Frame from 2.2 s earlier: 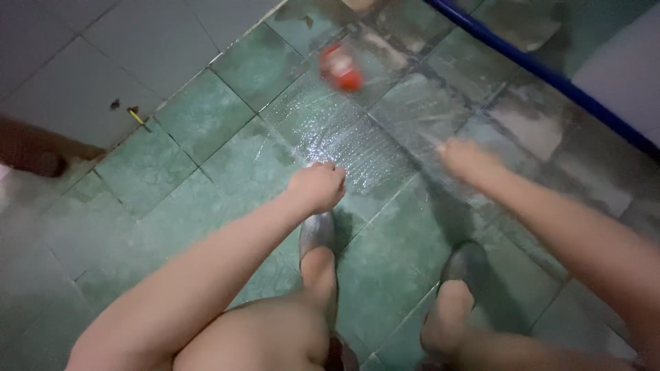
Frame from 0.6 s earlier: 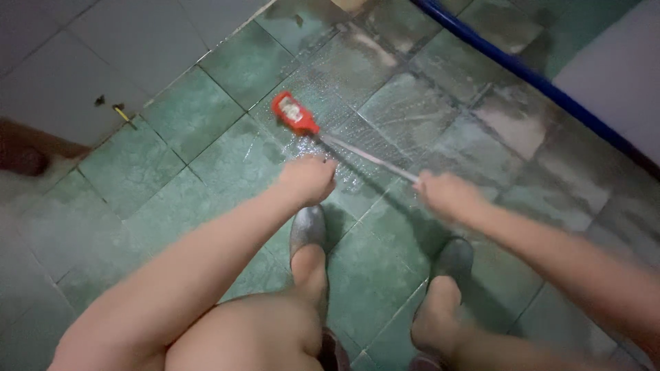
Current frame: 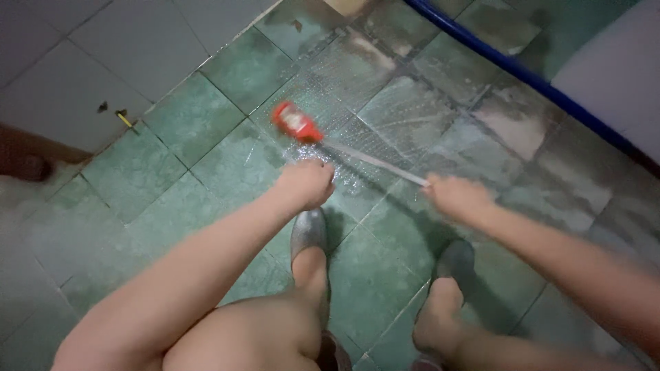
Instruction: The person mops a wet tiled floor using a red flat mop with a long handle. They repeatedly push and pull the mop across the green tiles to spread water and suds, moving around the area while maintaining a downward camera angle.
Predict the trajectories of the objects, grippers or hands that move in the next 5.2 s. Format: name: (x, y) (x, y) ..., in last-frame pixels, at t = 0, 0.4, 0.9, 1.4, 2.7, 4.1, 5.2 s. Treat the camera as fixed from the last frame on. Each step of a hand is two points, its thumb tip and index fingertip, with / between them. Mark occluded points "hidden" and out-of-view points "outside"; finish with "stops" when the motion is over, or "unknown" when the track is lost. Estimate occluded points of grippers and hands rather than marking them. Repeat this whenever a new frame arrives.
red long-handled scrub mop: (298, 124) (340, 98) (400, 80) (422, 83) (432, 102) (404, 106) (414, 112)
right hand: (424, 192)/(435, 196) (430, 208)/(439, 210) (462, 204)/(467, 204) (489, 198)/(501, 204) (504, 230)/(512, 240) (514, 224)/(518, 229) (512, 223)/(514, 237)

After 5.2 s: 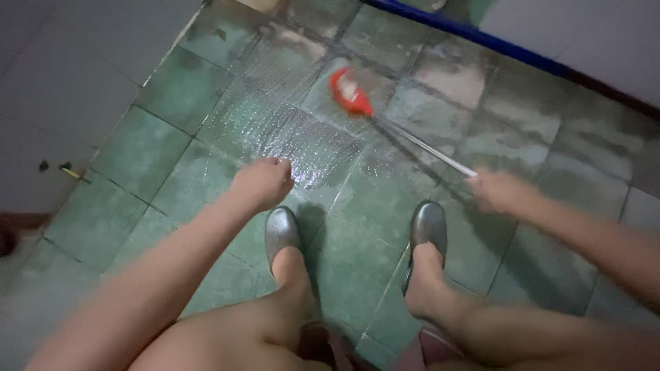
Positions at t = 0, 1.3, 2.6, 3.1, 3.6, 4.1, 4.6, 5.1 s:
red long-handled scrub mop: (351, 93) (357, 64) (272, 50) (227, 74) (277, 30) (229, 63) (209, 88) (236, 68)
left hand: (290, 183)/(282, 178) (283, 184)/(275, 181) (265, 192)/(257, 190) (286, 196)/(279, 194) (261, 193)/(255, 190) (281, 204)/(274, 198) stops
right hand: (467, 175)/(473, 188) (463, 148)/(473, 153) (380, 120)/(387, 113) (331, 142)/(340, 147) (373, 99)/(384, 104) (341, 95)/(359, 98) (327, 126)/(349, 136) (330, 138)/(348, 152)

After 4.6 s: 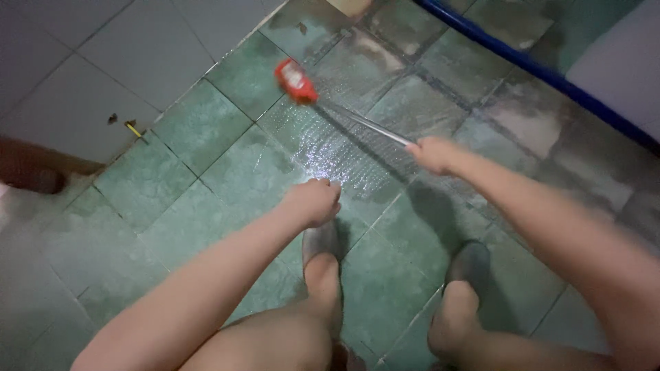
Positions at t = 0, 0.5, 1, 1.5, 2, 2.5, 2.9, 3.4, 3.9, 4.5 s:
red long-handled scrub mop: (296, 81) (323, 67) (309, 69) (323, 57) (303, 66) (278, 89) (247, 126) (294, 91) (261, 107) (255, 89)
left hand: (337, 207)/(329, 201) (335, 206)/(328, 198) (324, 201)/(317, 194) (329, 205)/(320, 199) (332, 201)/(323, 197) (328, 204)/(323, 201) (324, 195)/(322, 193) (317, 195)/(315, 195) (340, 175)/(326, 189) (215, 177)/(203, 186)
right hand: (404, 144)/(420, 159) (398, 156)/(411, 173) (390, 153)/(403, 166) (401, 136)/(416, 147) (388, 142)/(407, 151) (391, 147)/(403, 159) (365, 176)/(385, 183) (389, 187)/(401, 187) (337, 216)/(345, 232) (373, 145)/(377, 147)

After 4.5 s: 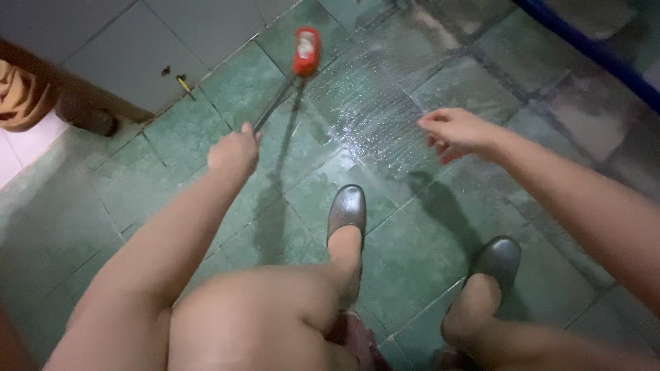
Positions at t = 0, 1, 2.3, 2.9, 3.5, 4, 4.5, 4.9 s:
red long-handled scrub mop: (306, 52) (299, 63) (311, 66) (292, 54) (332, 69) (395, 93) (321, 55) (331, 59)
left hand: (258, 136)/(245, 143) (243, 156)/(237, 163) (242, 161)/(240, 167) (243, 141)/(237, 146) (258, 158)/(257, 162) (294, 171)/(294, 176) (278, 142)/(276, 145) (269, 151)/(262, 149)
right hand: (419, 122)/(422, 126) (421, 134)/(421, 137) (417, 131)/(415, 133) (415, 127)/(415, 130) (400, 125)/(401, 126) (395, 129)/(396, 130) (404, 135)/(405, 136) (410, 131)/(411, 132)

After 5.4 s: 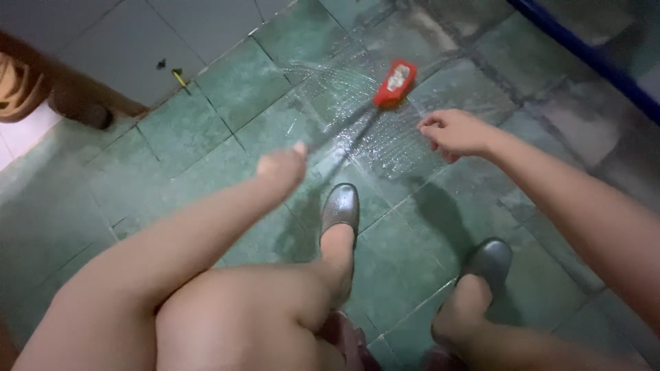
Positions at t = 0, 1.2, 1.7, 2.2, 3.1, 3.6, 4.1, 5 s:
red long-handled scrub mop: (395, 85) (356, 60) (305, 36) (348, 43) (353, 20) (324, 1) (356, 20) (347, 11)
left hand: (297, 158)/(295, 163) (290, 167)/(287, 171) (263, 123)/(258, 127) (265, 130)/(262, 123) (306, 113)/(300, 111) (264, 94)/(261, 92) (267, 101)/(264, 99) (297, 107)/(291, 107)
right hand: (425, 127)/(423, 129) (451, 134)/(447, 137) (446, 141)/(445, 142) (442, 139)/(441, 140) (448, 128)/(447, 129) stops

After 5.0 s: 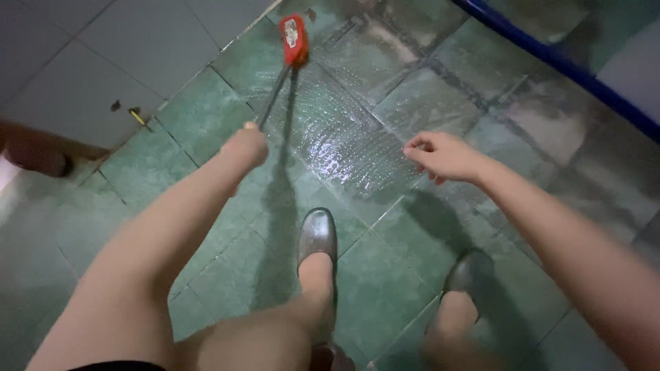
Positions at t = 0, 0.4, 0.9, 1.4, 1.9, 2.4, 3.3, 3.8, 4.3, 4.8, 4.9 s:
red long-handled scrub mop: (294, 41) (379, 105) (334, 80) (317, 73) (293, 97) (343, 113) (308, 143) (331, 108) (298, 124) (273, 164) (278, 158)
left hand: (256, 141)/(251, 142) (281, 192)/(280, 213) (261, 170)/(262, 195) (247, 174)/(235, 169) (198, 193)/(189, 194) (245, 204)/(237, 206) (200, 248)/(197, 248) (251, 203)/(246, 204) (211, 228)/(208, 223) (182, 282)/(176, 280) (183, 280)/(189, 273)
right hand: (406, 151)/(407, 152) (407, 146)/(409, 146) (411, 148)/(413, 148) (410, 152)/(410, 152) (416, 152)/(417, 153) (407, 153)/(410, 153) (396, 149)/(400, 142) (402, 162)/(405, 154) (395, 174)/(398, 169) (388, 184)/(390, 177) (386, 190)/(387, 183)

